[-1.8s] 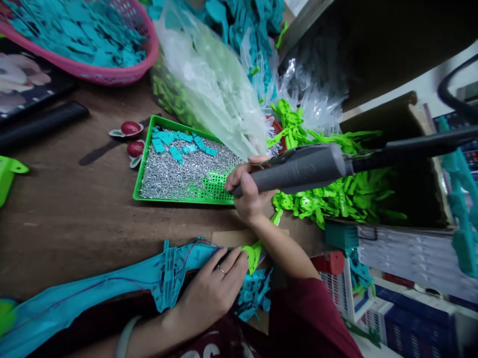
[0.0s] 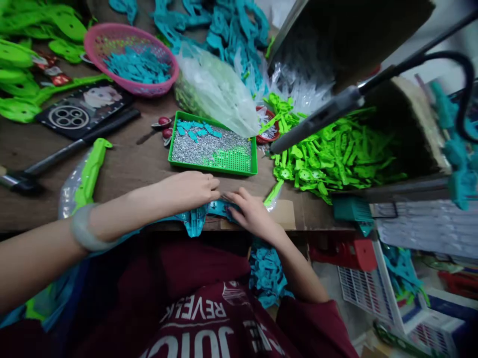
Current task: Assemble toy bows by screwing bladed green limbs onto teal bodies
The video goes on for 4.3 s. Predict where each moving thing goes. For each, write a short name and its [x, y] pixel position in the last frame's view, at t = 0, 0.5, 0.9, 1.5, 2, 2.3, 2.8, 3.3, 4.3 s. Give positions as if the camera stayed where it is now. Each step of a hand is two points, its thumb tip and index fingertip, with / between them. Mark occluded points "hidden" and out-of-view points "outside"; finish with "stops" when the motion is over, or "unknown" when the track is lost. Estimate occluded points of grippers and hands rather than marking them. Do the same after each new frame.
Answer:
left hand: [210, 196]/[211, 201] [209, 210]/[209, 211] [204, 214]/[217, 215] [191, 216]/[187, 218] [192, 207]/[196, 206] [194, 216]/[198, 211] [191, 218]/[194, 213] [192, 216]/[199, 212] [203, 204]/[199, 202]
right hand: [230, 207]/[224, 198] [231, 214]/[228, 210] [243, 208]/[248, 210] [221, 206]/[218, 210] [229, 215]/[220, 211] [232, 208]/[225, 206] [229, 211]/[226, 208] [230, 211]/[228, 202] [211, 203]/[206, 200]

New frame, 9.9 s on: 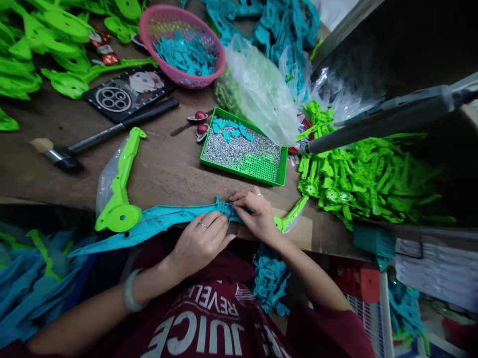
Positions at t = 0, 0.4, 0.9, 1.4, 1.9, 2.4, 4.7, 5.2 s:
left hand: [231, 233]/[229, 225] [229, 231]/[233, 218] [227, 229]/[234, 217] [228, 229]/[236, 217] [227, 228]/[236, 214] [230, 223]/[236, 210] [226, 234]/[244, 219] outside
right hand: [235, 206]/[235, 212] [232, 208]/[234, 213] [246, 219]/[243, 218] [246, 216]/[241, 213] [244, 210]/[243, 213] [245, 208]/[241, 212] unknown

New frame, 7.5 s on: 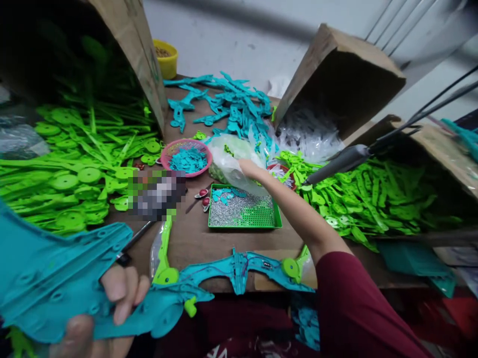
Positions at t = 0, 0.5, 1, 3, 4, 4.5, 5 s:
teal bow body with wiring: [238, 270] [238, 270] [238, 270] [238, 270] [235, 281] [239, 281] [239, 276]
teal bow cover shell: [97, 298] outside outside [242, 269] [234, 273] [244, 275] [245, 269]
left hand: [83, 312]/[120, 286] outside/[151, 288] [113, 343]/[144, 337] [207, 282]/[208, 262] [188, 306]/[195, 281] [183, 306]/[194, 289] [177, 314]/[191, 288]

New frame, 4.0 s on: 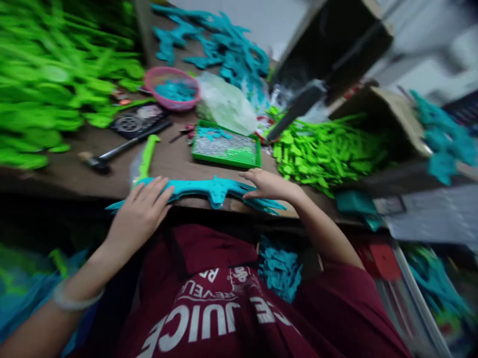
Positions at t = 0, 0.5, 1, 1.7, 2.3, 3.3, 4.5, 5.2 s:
teal bow body with wiring: [217, 199] [221, 195] [221, 194] [223, 194] [223, 194] [222, 194] [225, 190] [228, 188]
teal bow cover shell: [217, 189] [225, 187] [227, 187] [228, 189] [229, 189] [228, 189] [229, 185] [235, 184]
green limb with silver blade: [270, 197] [270, 197] [270, 197] [293, 183] [292, 184] [291, 185] [289, 190] [290, 189]
left hand: [174, 205]/[181, 187] [169, 205]/[179, 182] [163, 211]/[177, 185] [163, 209]/[175, 180] [164, 208]/[169, 176] [163, 208]/[170, 177] [156, 193]/[162, 182] [253, 206]/[266, 183]
right hand: [245, 198]/[239, 177] [277, 216]/[284, 213] [271, 207]/[275, 202] [269, 203]/[271, 196] [272, 203]/[270, 199] [273, 206]/[271, 203] [280, 209]/[281, 206] [283, 211]/[279, 206]

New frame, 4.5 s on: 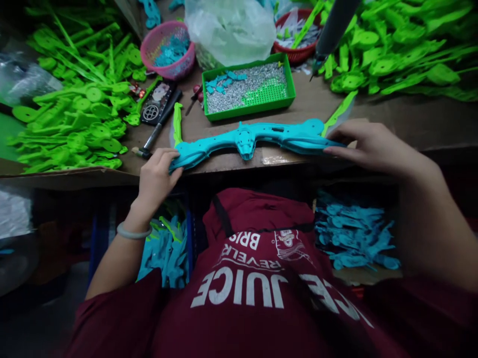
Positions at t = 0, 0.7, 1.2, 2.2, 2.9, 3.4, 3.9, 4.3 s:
teal bow body with wiring: [245, 147] [249, 141] [275, 117] [264, 121] [261, 127] [259, 129] [254, 134] [243, 142]
teal bow cover shell: [245, 138] [250, 133] [275, 113] [264, 118] [261, 124] [259, 126] [254, 130] [243, 136]
green limb with silver blade: [338, 115] [342, 115] [342, 115] [337, 104] [331, 108] [327, 108] [329, 113] [328, 135]
left hand: [181, 167]/[182, 156] [282, 156]/[294, 118] [280, 154]/[303, 125] [279, 161]/[296, 129] [276, 163]/[294, 135] [273, 164]/[293, 135] [279, 164]/[300, 152] [283, 160]/[304, 148]
right hand: [325, 150]/[328, 146] [331, 151]/[324, 147] [333, 155]/[338, 147] [321, 138]/[315, 127] [320, 147]/[315, 139] [312, 147]/[304, 141] [336, 126]/[328, 115] [313, 138]/[320, 137]

